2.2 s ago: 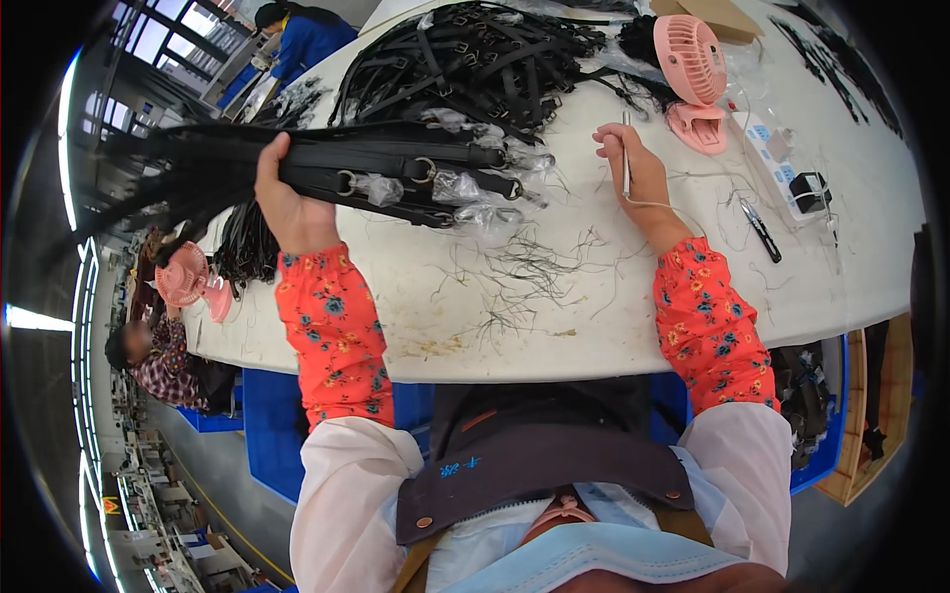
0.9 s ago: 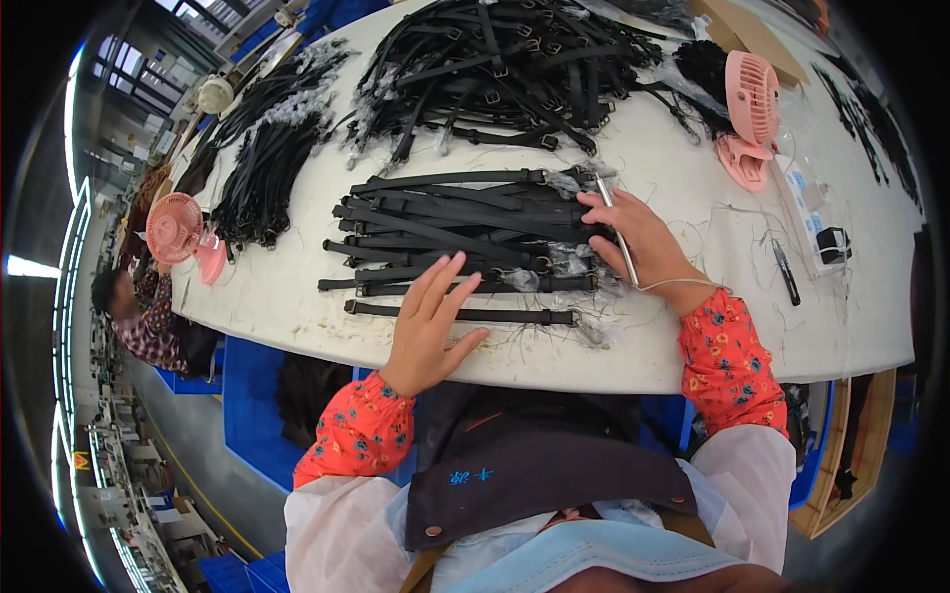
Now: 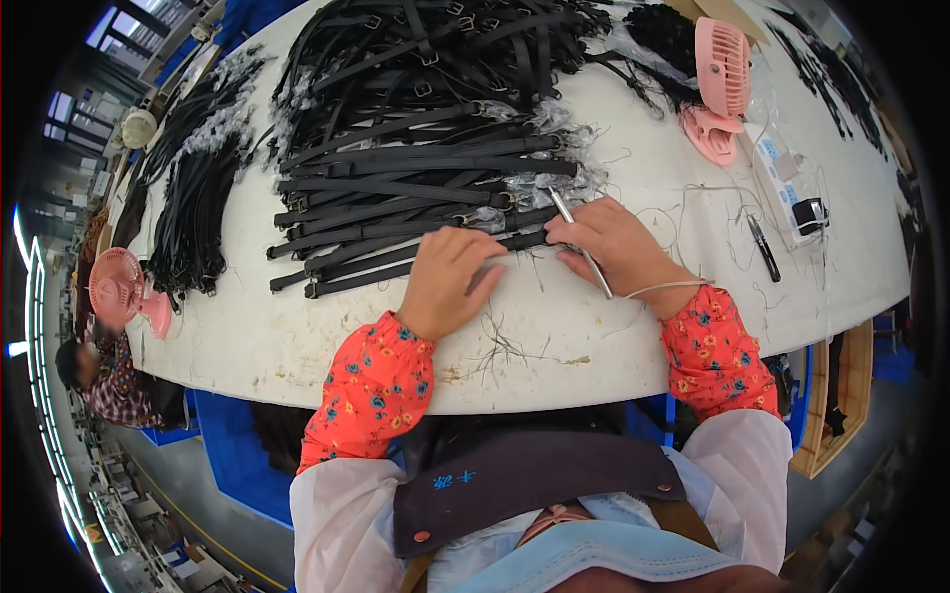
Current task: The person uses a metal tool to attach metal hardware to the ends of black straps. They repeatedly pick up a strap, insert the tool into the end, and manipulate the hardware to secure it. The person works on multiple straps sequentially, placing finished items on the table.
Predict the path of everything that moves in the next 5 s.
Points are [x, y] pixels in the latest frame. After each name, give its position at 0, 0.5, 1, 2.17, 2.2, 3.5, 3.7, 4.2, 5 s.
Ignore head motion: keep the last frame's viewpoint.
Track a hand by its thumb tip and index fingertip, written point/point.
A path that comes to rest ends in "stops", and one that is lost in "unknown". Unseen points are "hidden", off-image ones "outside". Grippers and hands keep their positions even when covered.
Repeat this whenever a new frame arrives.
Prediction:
corded silver metal pen tool: [580, 243] [582, 273] [576, 273] [576, 276] [575, 275] [595, 248] [596, 248] [612, 251] [536, 293]
black strap with metal clasp: [433, 262] [435, 284] [430, 285] [434, 282] [433, 281] [432, 280] [432, 280] [428, 283] [412, 288]
left hand: [492, 271]/[497, 240] [490, 294]/[493, 272] [479, 289]/[491, 272] [516, 285]/[515, 278] [516, 284]/[515, 277] unknown
right hand: [569, 255]/[561, 238] [564, 292]/[551, 268] [562, 293]/[545, 269] [558, 293]/[545, 270] [558, 293]/[545, 270] [566, 254]/[553, 270] [565, 254]/[554, 270] [576, 258]/[555, 266] [505, 307]/[487, 291]

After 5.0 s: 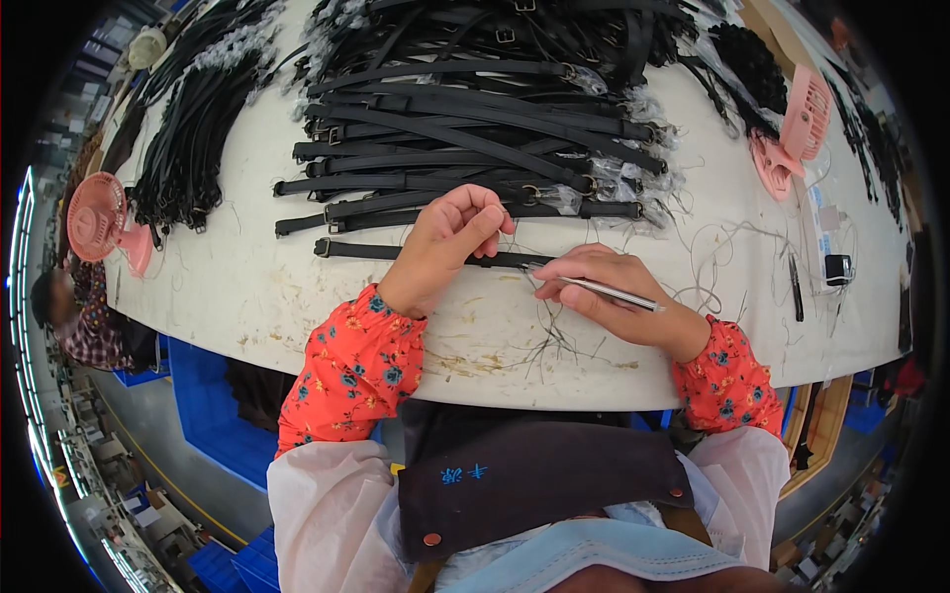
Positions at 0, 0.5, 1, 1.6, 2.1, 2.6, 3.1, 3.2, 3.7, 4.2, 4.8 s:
right hand: [563, 298]/[543, 275] [564, 298]/[545, 275] [563, 299]/[542, 277] [562, 301]/[540, 278] [560, 303]/[538, 282] [557, 304]/[537, 284] [565, 298]/[542, 278] [568, 295]/[546, 275] [573, 289]/[554, 266] [582, 278]/[557, 259] [577, 273]/[561, 259]

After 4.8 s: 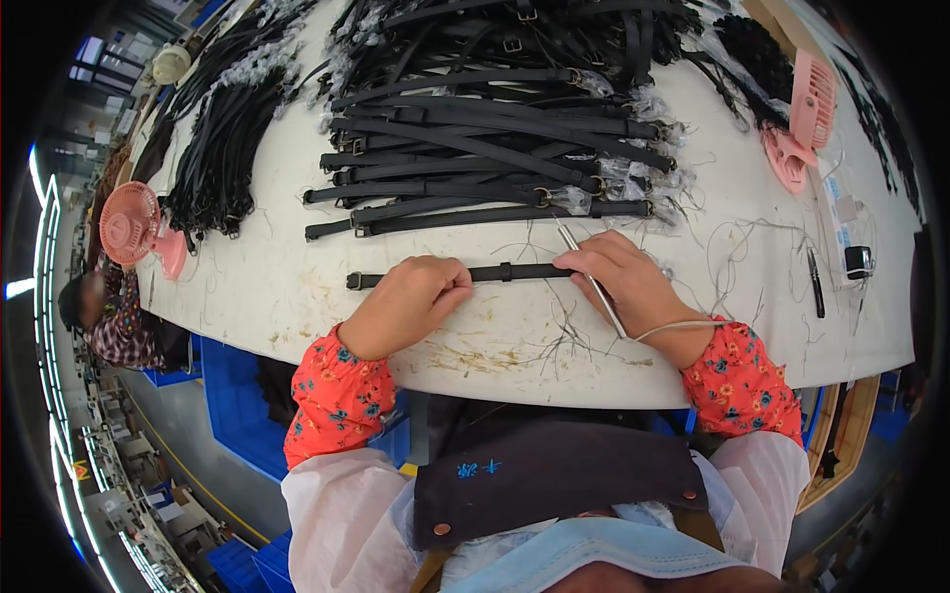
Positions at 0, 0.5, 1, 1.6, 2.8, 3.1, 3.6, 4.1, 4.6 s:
corded silver metal pen tool: [592, 282] [593, 284] [593, 298] [590, 298] [647, 308] [637, 313] [673, 264] [651, 277] [649, 281]
black strap with metal clasp: [475, 274] [479, 281] [471, 280] [459, 275] [467, 278] [464, 286] stops
left hand: [464, 291]/[457, 290] [487, 257]/[487, 264] [467, 252]/[465, 259] [321, 231]/[312, 201] [529, 293]/[539, 289] [537, 306]/[541, 285] [568, 304]/[576, 295] [547, 301]/[550, 295] [547, 309]/[548, 305]
right hand: [583, 276]/[565, 262] [576, 284]/[564, 268] [585, 295]/[571, 280] [588, 296]/[572, 284] [634, 307]/[618, 295] [622, 311]/[611, 298] [647, 263]/[624, 250] [618, 282]/[598, 291] [615, 287]/[594, 294]

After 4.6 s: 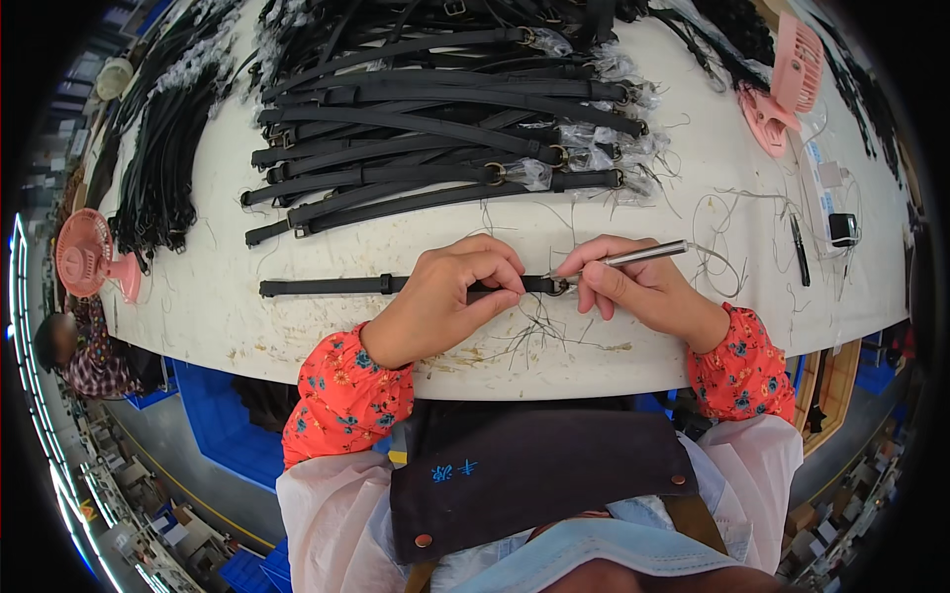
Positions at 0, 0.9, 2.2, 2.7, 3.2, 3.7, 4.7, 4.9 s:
corded silver metal pen tool: [623, 259] [634, 247] [630, 252] [623, 255] [621, 256] [626, 250] [628, 253] [655, 244]
black strap with metal clasp: [413, 283] [413, 277] [413, 264] [413, 264] [413, 264] [411, 265] [407, 273] [407, 273]
left hand: [511, 297]/[512, 292] [513, 294]/[528, 269] [525, 271]/[525, 264] [524, 273]/[523, 264] [523, 272]/[524, 266] [524, 272]/[530, 258] [496, 234]/[500, 232] [461, 217]/[460, 213]
right hand: [586, 270]/[562, 276] [603, 251]/[574, 253] [605, 251]/[578, 267] [592, 259]/[568, 273] [590, 259]/[566, 273] [594, 252]/[567, 264] [596, 252]/[568, 260] [615, 236]/[595, 223]

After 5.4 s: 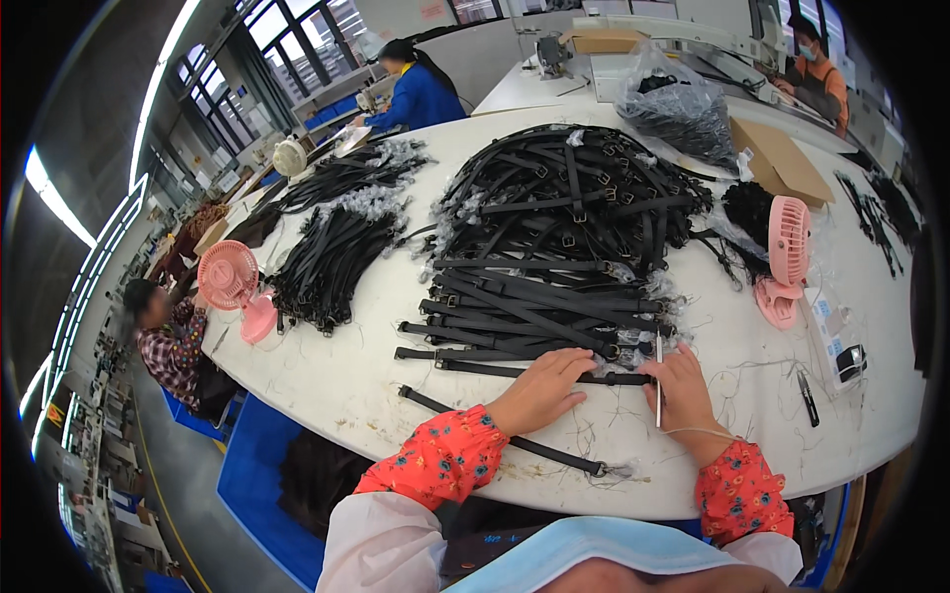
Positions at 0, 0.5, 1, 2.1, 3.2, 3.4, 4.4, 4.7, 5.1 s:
corded silver metal pen tool: [659, 380] [638, 409] [636, 408] [636, 412] [638, 415] [638, 414] [657, 405] [681, 376] [667, 387]
black strap with metal clasp: [543, 374] [530, 391] stops
left hand: [580, 397]/[592, 367] [588, 401]/[601, 368] [577, 360]/[578, 333] [594, 383]/[606, 357] [601, 422]/[605, 407] [603, 414]/[602, 407] [584, 407]/[603, 393] [600, 426]/[614, 411] [598, 411]/[600, 405]
right hand: [649, 390]/[643, 373] [624, 424]/[620, 408] [623, 422]/[619, 406] [624, 423]/[616, 411] [624, 426]/[618, 412] [624, 426]/[617, 413] [636, 411]/[632, 387] [676, 369]/[652, 362] [660, 377]/[637, 400]

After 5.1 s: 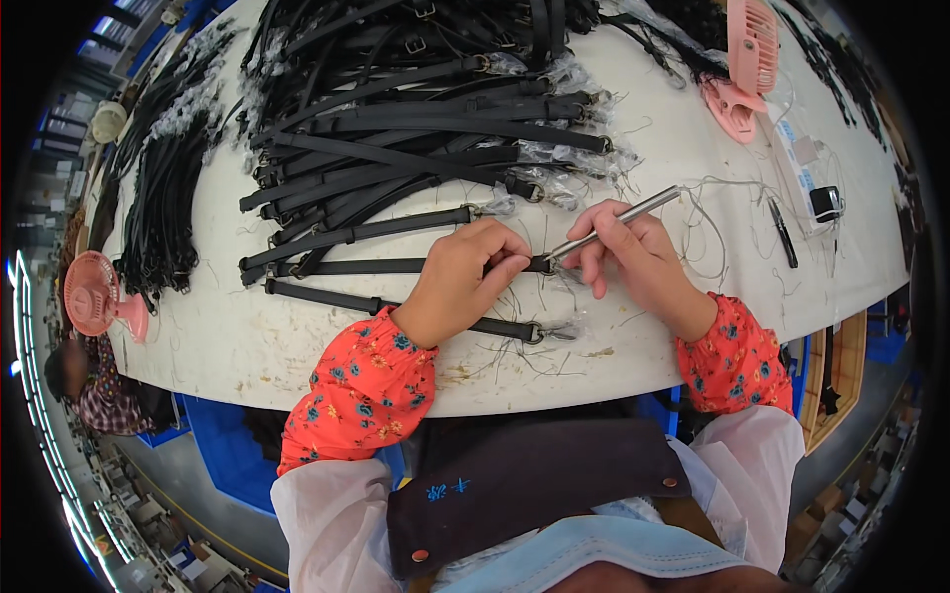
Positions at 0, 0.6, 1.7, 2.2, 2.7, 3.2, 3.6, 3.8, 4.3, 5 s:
corded silver metal pen tool: [615, 222] [604, 235] [607, 231] [607, 231] [625, 219] [624, 215] [624, 217] [613, 231] [605, 240] [604, 241]
left hand: [520, 263]/[521, 255] [520, 259]/[518, 251] [515, 272]/[514, 266] [514, 275]/[513, 267] [509, 279]/[513, 268] [517, 292]/[521, 271] [521, 299]/[527, 276] [511, 307]/[518, 288] [531, 316]/[516, 301] [519, 303]/[515, 298]
right hand: [603, 211]/[573, 241] [581, 231]/[567, 269] [585, 228]/[560, 252] [584, 229]/[560, 253] [609, 211]/[573, 225] [611, 205]/[574, 221] [612, 205]/[576, 237] [595, 224]/[569, 255] [581, 238]/[563, 270] [580, 238]/[562, 268]

